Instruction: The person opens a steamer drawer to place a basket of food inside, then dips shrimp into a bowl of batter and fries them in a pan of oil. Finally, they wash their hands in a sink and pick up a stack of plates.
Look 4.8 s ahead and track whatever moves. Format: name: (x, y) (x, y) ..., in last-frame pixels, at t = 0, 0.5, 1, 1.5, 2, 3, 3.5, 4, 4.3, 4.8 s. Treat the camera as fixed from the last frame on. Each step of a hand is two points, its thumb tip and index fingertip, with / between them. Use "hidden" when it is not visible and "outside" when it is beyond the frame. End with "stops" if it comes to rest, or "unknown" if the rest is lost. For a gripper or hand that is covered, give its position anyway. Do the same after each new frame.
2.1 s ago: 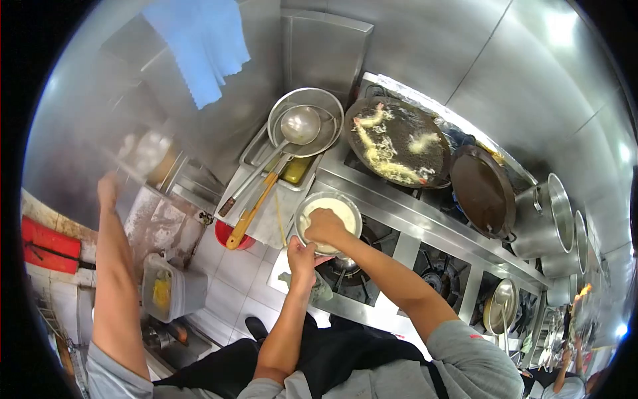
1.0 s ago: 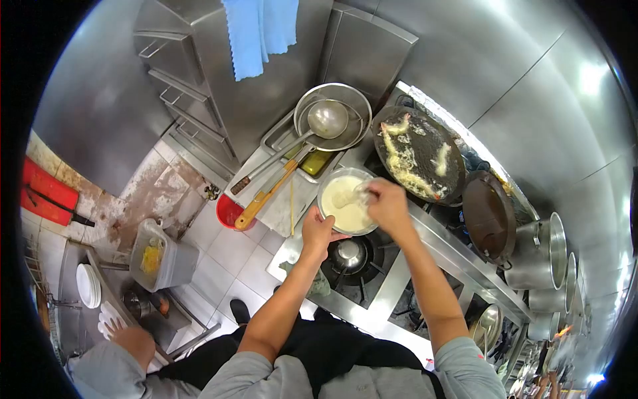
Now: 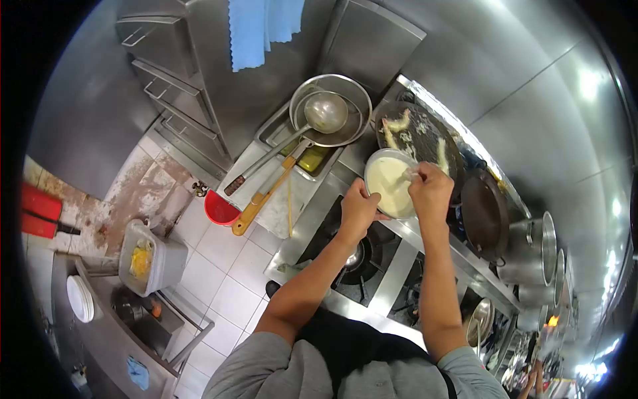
metal bowl of batter: (394, 184) (381, 191) (403, 180) (427, 171) (407, 191) (334, 215) (327, 217) stops
battered shrimp: (402, 182) (392, 192) (416, 173) (465, 137) (438, 147) (419, 142) stops
left hand: (379, 193)/(370, 194) (365, 199)/(357, 198) (388, 186)/(379, 185) (411, 176)/(405, 175) (388, 202)/(383, 200) (320, 229)/(316, 227) (316, 230)/(312, 228) (313, 227)/(310, 220) stops
right hand: (420, 174)/(414, 168) (409, 186)/(403, 178) (435, 165)/(428, 161) (488, 120)/(486, 116) (454, 129)/(451, 126) (336, 226)/(333, 210) (316, 220)/(318, 205) (317, 223)/(319, 219) (320, 218)/(320, 214) (329, 206)/(325, 200)

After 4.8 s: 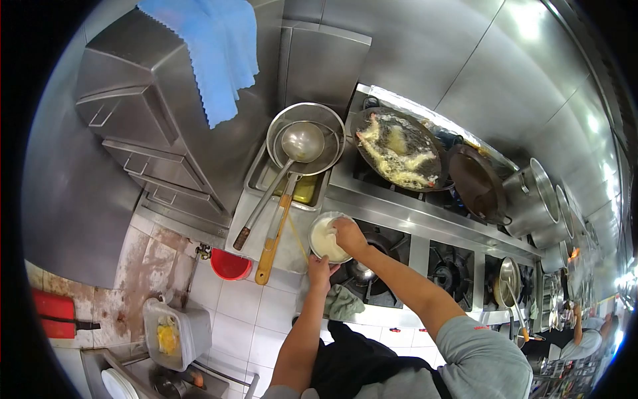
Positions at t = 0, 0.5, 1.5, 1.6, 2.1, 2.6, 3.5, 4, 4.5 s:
metal bowl of batter: (333, 237) (335, 237) (335, 237) (335, 237) (335, 237) (335, 237) (335, 237) (332, 236) (352, 226)
wooden chopsticks: (298, 237) (298, 237) (335, 210) (379, 176) (402, 144) (411, 130) (299, 217) (293, 230) (304, 226)
battered shrimp: hidden (337, 231) hidden hidden hidden hidden hidden hidden (351, 226)
left hand: (328, 253)/(324, 249) (317, 255)/(308, 257) (329, 243)/(325, 234) (360, 200)/(362, 190) (406, 136)/(402, 132) (415, 124)/(411, 120) (312, 241)/(305, 238) (316, 247)/(310, 245) (340, 241)/(332, 232)
right hand: (337, 229)/(331, 224) (349, 226)/(344, 220) (347, 238)/(346, 234) (347, 239)/(346, 236) (347, 243)/(347, 240) (351, 237)/(351, 231) (335, 248)/(333, 243) (338, 245)/(338, 243) (364, 219)/(356, 215)

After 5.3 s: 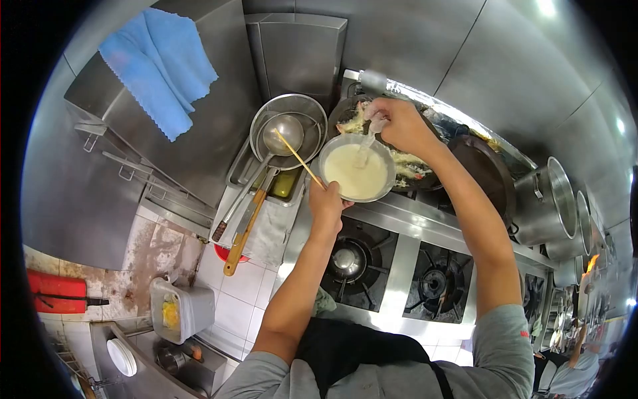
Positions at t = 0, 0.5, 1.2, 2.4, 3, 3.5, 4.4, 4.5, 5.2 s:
metal bowl of batter: (357, 169) (361, 159) (314, 223) (309, 236) stops
wooden chopsticks: (300, 160) (308, 145) (257, 227) (274, 244) (270, 244) (278, 254) (337, 204) (354, 190) (394, 147)
battered shrimp: (367, 145) (387, 92) (401, 138) (408, 139) stops
left hand: (337, 180)/(332, 173) (342, 169)/(337, 159) (294, 240)/(289, 236) (300, 250)/(294, 241) (297, 250)/(292, 253) (284, 275)/(288, 272) (308, 216)/(312, 206) (326, 200)/(331, 191) (376, 146)/(379, 142)
right hand: (383, 121)/(372, 114) (407, 54)/(398, 50) (432, 118)/(431, 112) (310, 250)/(309, 243) (305, 246)/(303, 237) (305, 248)/(304, 239) (306, 247)/(306, 237) (306, 247)/(306, 237) (308, 240)/(309, 232)

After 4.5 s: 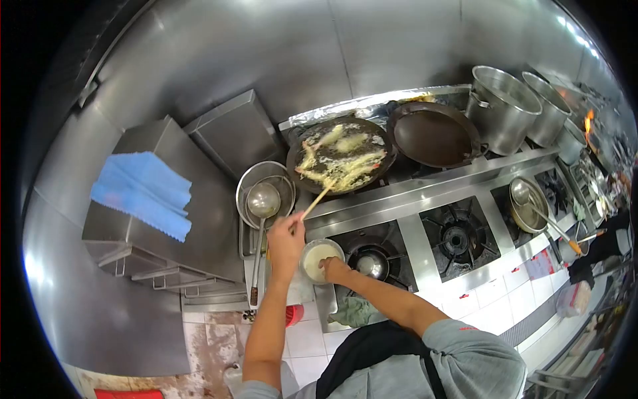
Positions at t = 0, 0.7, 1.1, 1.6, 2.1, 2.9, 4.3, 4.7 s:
metal bowl of batter: (323, 261) (323, 261) (323, 261) (323, 261) (323, 261) (323, 261) (325, 247) (311, 208)
wooden chopsticks: (315, 202) (331, 158) (342, 140) (352, 125) (356, 127) (336, 154) (293, 271) (270, 224)
left hand: (300, 221)/(300, 213) (317, 165)/(318, 161) (336, 131)/(335, 131) (342, 123)/(345, 123) (343, 126)/(346, 125) (319, 161)/(324, 156) (320, 266)/(309, 262) (298, 226)/(291, 222)
right hand: (324, 272)/(320, 264) (322, 265)/(320, 259) (322, 262)/(318, 255) (326, 254)/(321, 248) (325, 259)/(322, 256) (325, 271)/(320, 264) (328, 261)/(314, 250) (308, 213)/(300, 207)

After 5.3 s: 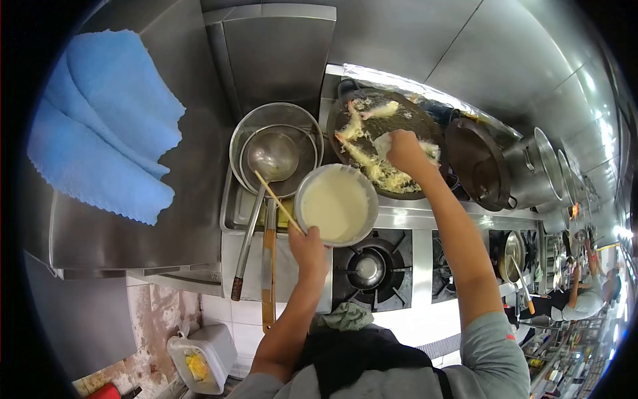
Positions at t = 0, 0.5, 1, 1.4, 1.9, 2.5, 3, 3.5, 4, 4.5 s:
metal bowl of batter: (336, 204) (322, 207) (330, 193) (362, 168) (350, 165) (328, 193) (329, 191) (343, 173) (380, 154) (368, 153)
wooden chopsticks: (279, 202) (265, 207) (275, 188) (311, 157) (298, 155) (272, 188) (273, 185) (287, 162) (333, 136) (318, 137)
left hand: (316, 225)/(306, 211) (298, 228)/(290, 213) (310, 211)/(301, 197) (342, 182)/(334, 170) (329, 179)/(323, 168) (304, 210)/(297, 197) (305, 207)/(298, 194) (321, 189)/(314, 175) (360, 163)/(356, 153) (348, 163)/(341, 153)
right hand: (390, 144)/(388, 138) (383, 148)/(380, 143) (392, 158)/(384, 152) (372, 154)/(363, 142) (376, 127)/(364, 117) (363, 100)/(364, 96) (364, 103)/(364, 101) (376, 79)/(374, 74) (378, 162)/(371, 149) (404, 89)/(399, 82)

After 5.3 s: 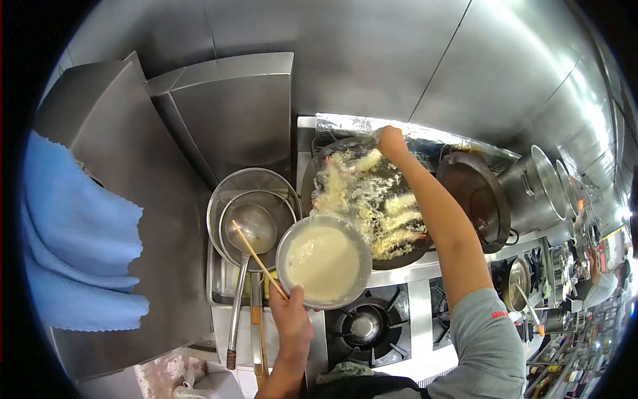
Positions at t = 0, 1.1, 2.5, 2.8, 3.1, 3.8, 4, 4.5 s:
metal bowl of batter: (324, 261) (374, 230) (356, 276) (373, 255) (383, 234) (342, 268) (341, 281) (358, 268)
wooden chopsticks: (259, 259) (315, 218) (289, 271) (310, 246) (325, 225) (276, 273) (273, 286) (293, 266)
left hand: (299, 282)/(290, 269) (350, 247)/(340, 230) (331, 296)/(319, 279) (349, 274)/(337, 257) (360, 252)/(352, 238) (322, 292)/(307, 276) (320, 306)/(304, 287) (336, 289)/(322, 273)
right hand: (378, 139)/(377, 137) (413, 200)/(396, 183) (427, 182)/(425, 179) (427, 192)/(414, 178) (382, 243)/(368, 229) (417, 210)/(410, 199) (421, 207)/(415, 199) (434, 194)/(432, 188)

